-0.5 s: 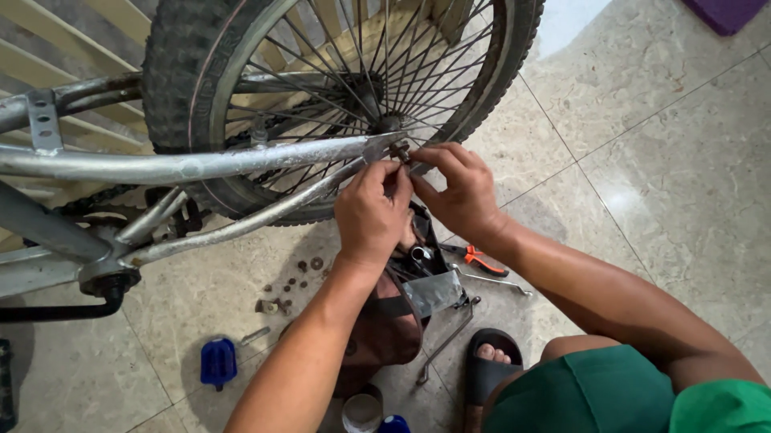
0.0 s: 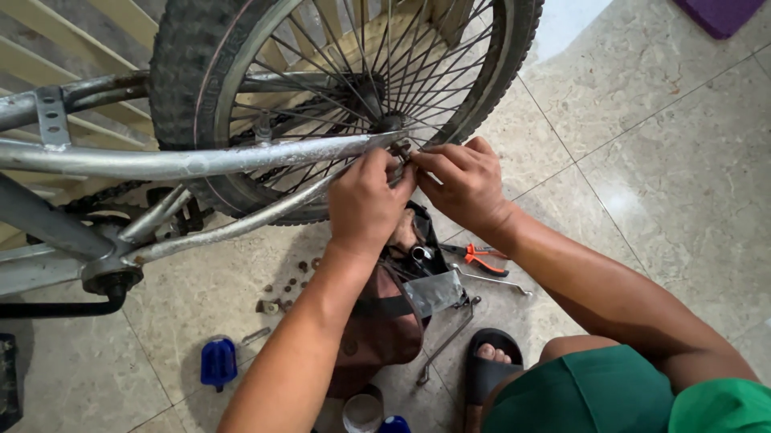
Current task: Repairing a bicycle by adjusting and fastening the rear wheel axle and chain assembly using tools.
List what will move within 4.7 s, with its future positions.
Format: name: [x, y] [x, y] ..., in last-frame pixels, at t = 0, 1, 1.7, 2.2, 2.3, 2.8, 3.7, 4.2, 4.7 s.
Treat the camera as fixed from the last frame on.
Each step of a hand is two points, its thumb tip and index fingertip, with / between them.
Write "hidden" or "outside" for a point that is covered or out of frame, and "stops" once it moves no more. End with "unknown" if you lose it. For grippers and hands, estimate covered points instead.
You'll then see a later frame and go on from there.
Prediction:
metal chain tensioner cap: [406, 155] [408, 156] [412, 150] [425, 204] [420, 202] [411, 152] stops
left hand: [409, 163]/[393, 166] [413, 164]/[389, 171] [396, 174]/[402, 182] [420, 170]/[405, 176] [419, 166]/[400, 175] [412, 168]/[404, 165] [412, 167]/[405, 160] stops
right hand: [417, 169]/[414, 157] [417, 173]/[415, 158] [414, 171]/[426, 148] [428, 205]/[431, 200] [427, 204]/[429, 201] [427, 156]/[422, 147] [418, 158]/[416, 158] [421, 158]/[419, 155] [418, 162]/[415, 162]

